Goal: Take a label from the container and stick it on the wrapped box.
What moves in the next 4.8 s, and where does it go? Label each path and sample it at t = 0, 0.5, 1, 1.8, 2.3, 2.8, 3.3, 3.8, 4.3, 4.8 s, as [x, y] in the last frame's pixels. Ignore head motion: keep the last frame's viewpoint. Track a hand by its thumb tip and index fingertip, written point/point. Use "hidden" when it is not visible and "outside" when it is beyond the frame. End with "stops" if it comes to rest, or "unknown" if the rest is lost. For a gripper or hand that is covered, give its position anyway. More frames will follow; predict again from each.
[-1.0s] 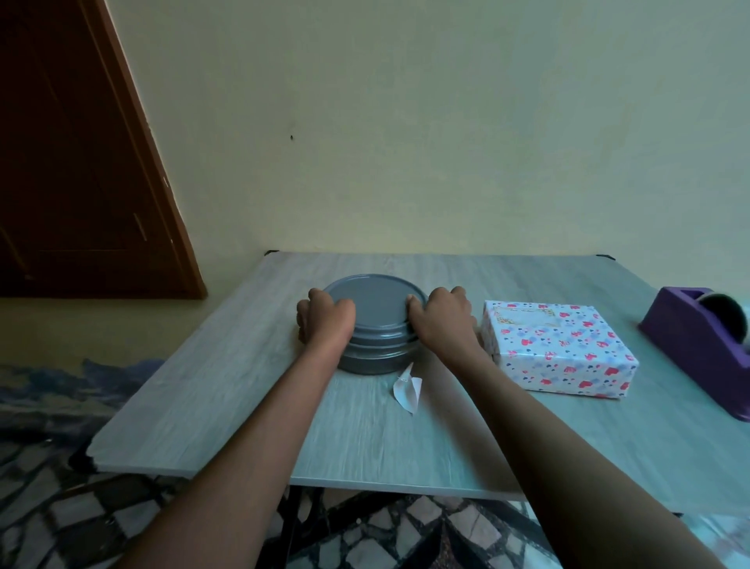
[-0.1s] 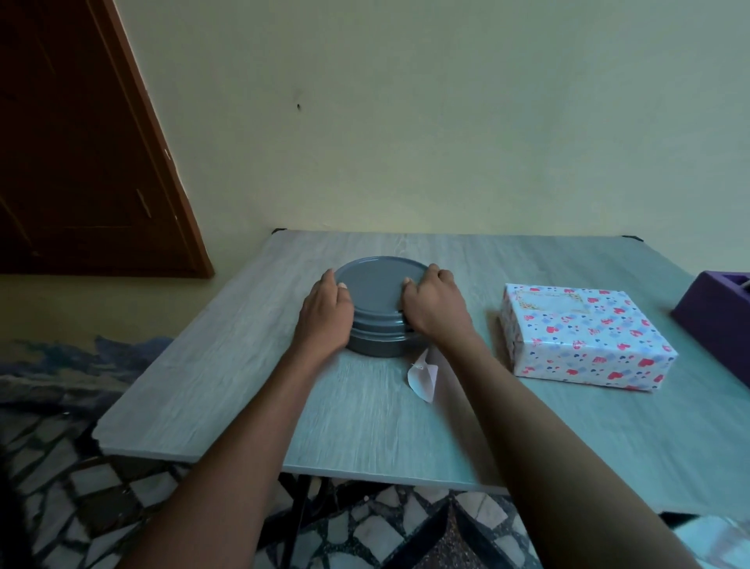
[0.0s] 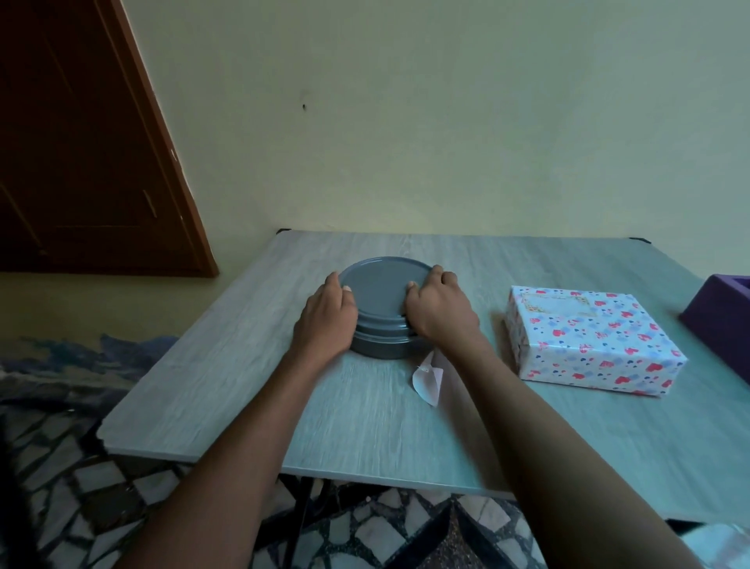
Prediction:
round grey lidded container: [386, 305] [387, 304] [382, 294] [334, 235] stops
box wrapped in heart-patterned paper: [594, 339] [594, 339] [594, 339] [594, 339] [594, 339] [594, 339] [545, 328] [493, 282] [457, 246] [459, 237]
left hand: [344, 285]/[339, 273] [346, 279]/[338, 271] [349, 307]/[324, 285] [311, 245]/[294, 223] [322, 232]/[304, 219] [442, 287]/[440, 270] [556, 371]/[534, 309] [490, 301]/[471, 259] [441, 252]/[434, 224] [437, 241]/[430, 224]
right hand: [414, 280]/[437, 276] [409, 280]/[440, 269] [418, 279]/[436, 296] [353, 229]/[361, 235] [365, 232]/[368, 220] [494, 270]/[485, 260] [629, 322]/[650, 324] [560, 277]/[565, 257] [491, 242]/[495, 227] [486, 237]/[500, 221]

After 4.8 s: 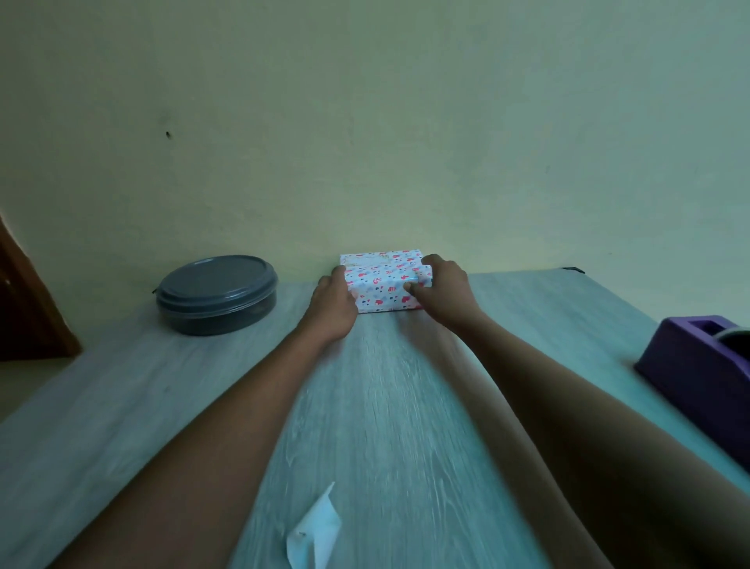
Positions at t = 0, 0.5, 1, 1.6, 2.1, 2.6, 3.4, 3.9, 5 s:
small white scrap of backing paper: [314, 533] [314, 533] [334, 499] [376, 362] [390, 165] [205, 81] [68, 186] outside hidden
left hand: [351, 293]/[343, 272] [350, 409]/[335, 402] [324, 509]/[327, 507] [373, 352]/[378, 347] [366, 170]/[365, 154] [189, 114]/[191, 75] [37, 178]/[45, 155] outside [68, 531]/[69, 531]
right hand: [409, 284]/[425, 262] [387, 427]/[388, 410] [350, 518]/[363, 489] [398, 361]/[398, 360] [432, 151]/[410, 139] [214, 5]/[215, 45] [96, 187]/[83, 159] outside [99, 513]/[95, 500]

